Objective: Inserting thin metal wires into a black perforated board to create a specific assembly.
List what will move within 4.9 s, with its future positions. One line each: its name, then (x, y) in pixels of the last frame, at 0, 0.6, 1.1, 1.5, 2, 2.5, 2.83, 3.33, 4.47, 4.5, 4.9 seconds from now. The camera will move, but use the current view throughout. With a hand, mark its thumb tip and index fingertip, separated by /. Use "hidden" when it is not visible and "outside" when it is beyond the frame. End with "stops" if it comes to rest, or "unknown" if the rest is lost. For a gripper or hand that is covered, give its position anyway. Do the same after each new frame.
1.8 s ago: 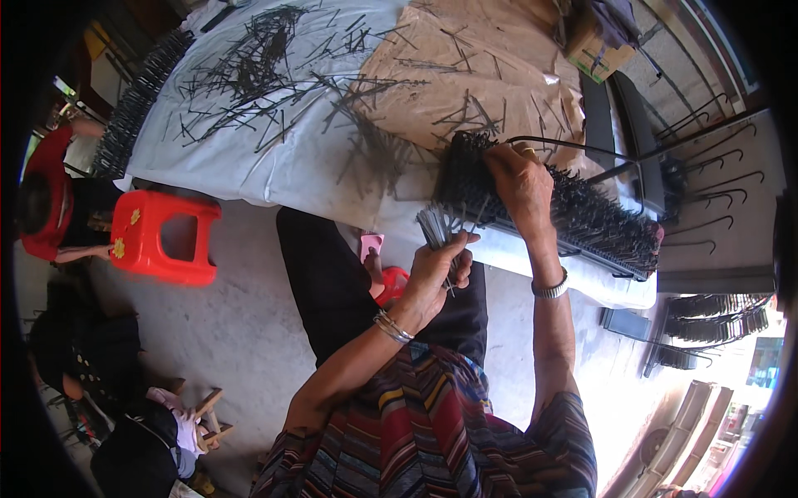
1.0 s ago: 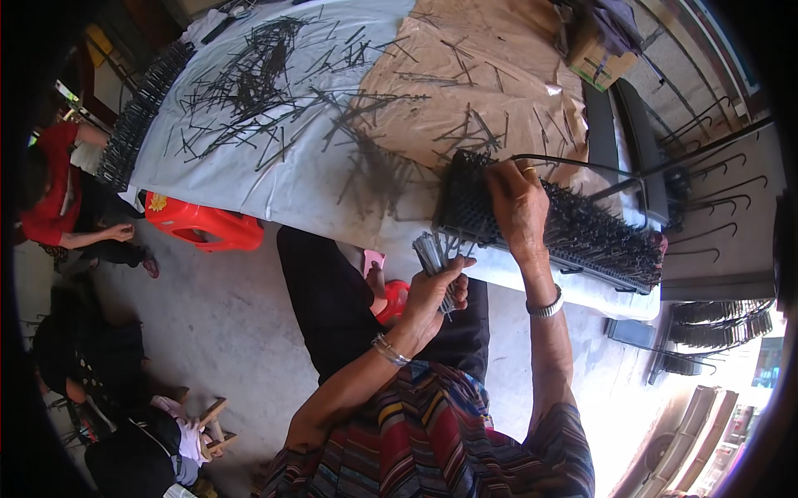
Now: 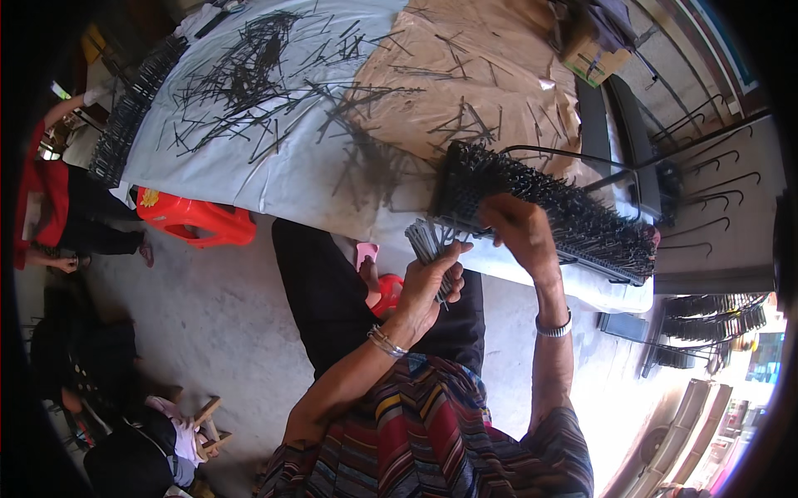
bundle of thin metal wires: (428, 248) (436, 247) (438, 247) (444, 244) (453, 228) (436, 234) (437, 243) (431, 249) stops
left hand: (456, 244)/(469, 252) (457, 245)/(470, 253) (465, 242)/(477, 253) (471, 244)/(482, 253) (481, 232)/(488, 241) (457, 233)/(469, 243) (455, 238)/(473, 245) (455, 244)/(468, 250) (446, 241)/(459, 246) stops
right hand: (493, 208)/(489, 204) (520, 169)/(525, 167) (503, 178)/(502, 172) (493, 223)/(489, 221) (525, 207)/(520, 204) (520, 182)/(522, 176) (505, 181)/(504, 170) (482, 218)/(480, 219) (477, 175)/(479, 166) (479, 180)/(482, 169) (497, 207)/(495, 204)

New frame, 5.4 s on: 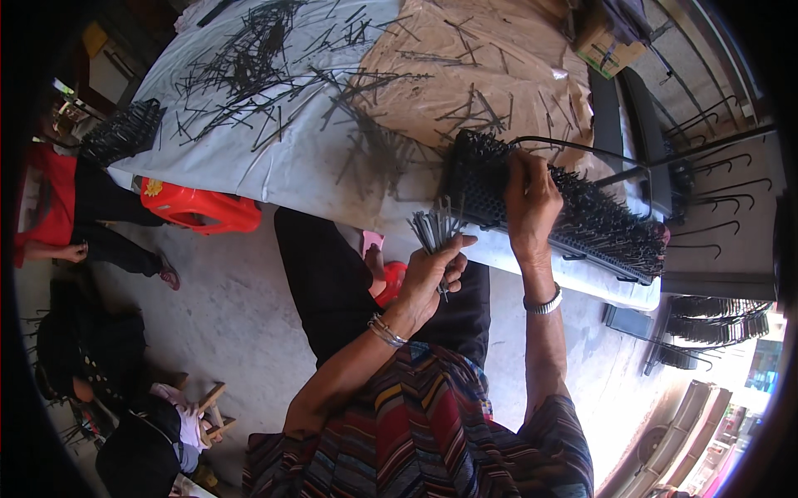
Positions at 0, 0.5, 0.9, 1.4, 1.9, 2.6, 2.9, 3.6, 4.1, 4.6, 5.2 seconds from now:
bundle of thin metal wires: (436, 235) (438, 236) (438, 239) (442, 235) (444, 234) (448, 236) (445, 236) (455, 222) (443, 227) (450, 230) (443, 230)
left hand: (458, 235)/(470, 244) (459, 235)/(474, 244) (463, 237)/(475, 245) (467, 234)/(483, 245) (467, 235)/(486, 245) (468, 237)/(488, 249) (467, 238)/(487, 249) (475, 224)/(488, 236) (465, 230)/(476, 238) (473, 235)/(483, 243) (462, 231)/(471, 238)
right hand: (518, 163)/(518, 157) (485, 168)/(483, 157) (506, 194)/(503, 192) (510, 153)/(512, 147) (487, 165)/(486, 155) (493, 159)/(493, 147) (487, 191)/(491, 177) (528, 169)/(525, 162) (510, 173)/(508, 160) (499, 209)/(500, 197) (540, 179)/(543, 174)

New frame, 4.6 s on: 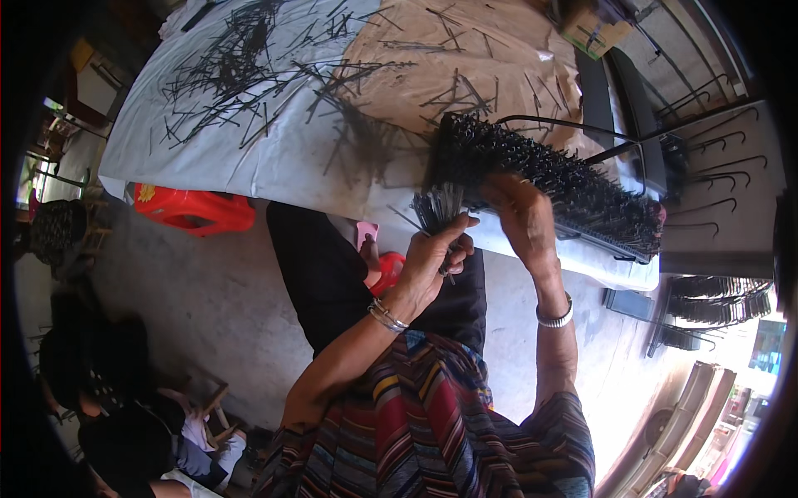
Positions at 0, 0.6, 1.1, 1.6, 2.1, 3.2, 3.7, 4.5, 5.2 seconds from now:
bundle of thin metal wires: (439, 214) (433, 216) (432, 218) (433, 219) (432, 219) (433, 222) (417, 216) (406, 226) (405, 226)
left hand: (462, 218)/(473, 227) (452, 215)/(462, 222) (456, 221)/(461, 226) (457, 219)/(462, 226) (461, 223)/(465, 229) (454, 224)/(462, 232) (438, 213)/(443, 225) (431, 226)/(436, 237) (430, 222)/(435, 230)
right hand: (487, 190)/(487, 179) (527, 158)/(530, 154) (523, 159)/(527, 155) (508, 162)/(509, 156) (487, 201)/(482, 200) (474, 209)/(476, 204) (477, 198)/(479, 193) (480, 156)/(480, 155) (484, 191)/(484, 190)

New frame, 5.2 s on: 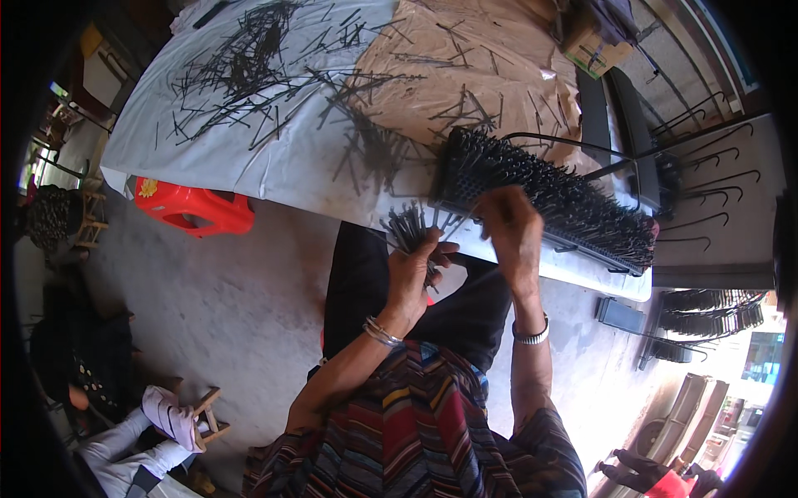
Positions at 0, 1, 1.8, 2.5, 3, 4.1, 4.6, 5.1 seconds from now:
bundle of thin metal wires: (411, 233) (421, 232) (420, 230) (423, 230) (446, 223) (438, 228) stops
left hand: (436, 230)/(440, 238) (446, 236)/(451, 243) (445, 228)/(453, 239) (443, 223)/(453, 233) (463, 220)/(475, 229) (459, 229)/(467, 237) stops
right hand: (489, 201)/(489, 200) (497, 164)/(498, 161) (484, 165)/(485, 159) (491, 202)/(486, 202) (514, 164)/(513, 158) (503, 167)/(500, 160) (496, 167)/(493, 153) (490, 168)/(489, 146)

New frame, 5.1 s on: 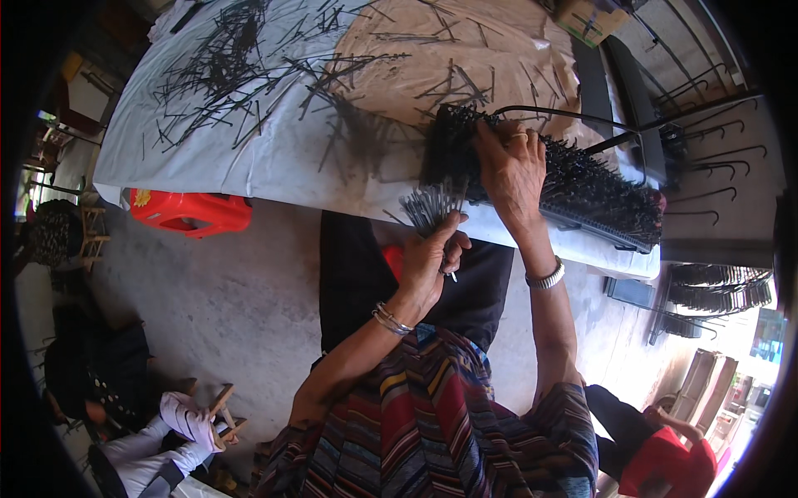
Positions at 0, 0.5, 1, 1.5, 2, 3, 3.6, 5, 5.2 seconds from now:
bundle of thin metal wires: (431, 214) (432, 215) (434, 213) (438, 214) (434, 206) (443, 217) (439, 218) (443, 226) (438, 225)
left hand: (455, 214)/(466, 221) (457, 214)/(466, 224) (458, 208)/(468, 217) (464, 214)/(473, 222) (458, 202)/(468, 211) (467, 217)/(475, 226) (467, 221)/(476, 228) stops
right hand: (484, 146)/(481, 123) (483, 188)/(481, 184) (525, 154)/(531, 149) (496, 155)/(498, 155) (496, 193)/(493, 192) (523, 151)/(522, 145) (503, 178)/(505, 167) (497, 198)/(494, 197) (532, 185)/(532, 181)

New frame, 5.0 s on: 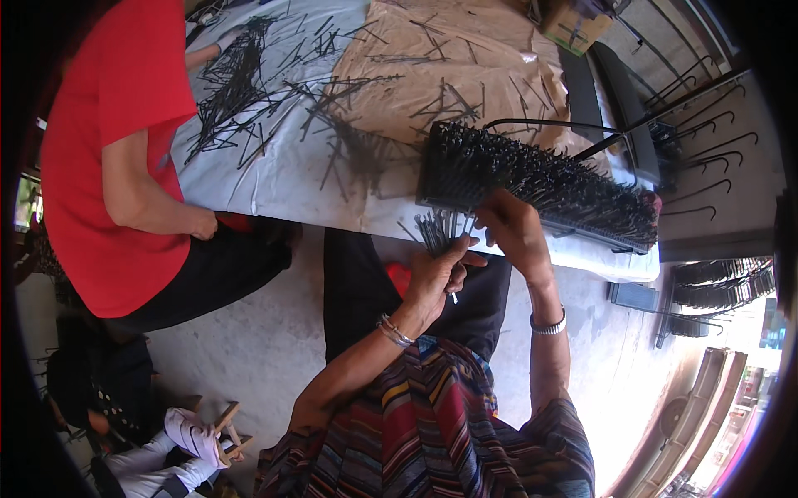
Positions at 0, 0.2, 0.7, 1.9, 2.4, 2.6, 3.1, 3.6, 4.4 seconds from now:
single thin metal wire: hidden hidden hidden hidden hidden hidden (475, 227) (492, 227) hidden
left hand: (462, 235)/(473, 243) (457, 232)/(469, 241) (464, 233)/(479, 246) (473, 243)/(486, 254) (469, 239)/(481, 253) (469, 239)/(480, 254) (469, 241)/(482, 254) (459, 234)/(471, 245) (467, 238)/(480, 248)
right hand: (490, 207)/(487, 206) (522, 193)/(521, 188) (523, 179)/(524, 175) (499, 215)/(500, 209) (529, 187)/(531, 182) (516, 189)/(515, 184) (490, 220)/(488, 220) (523, 213)/(522, 211) (505, 196)/(507, 194)

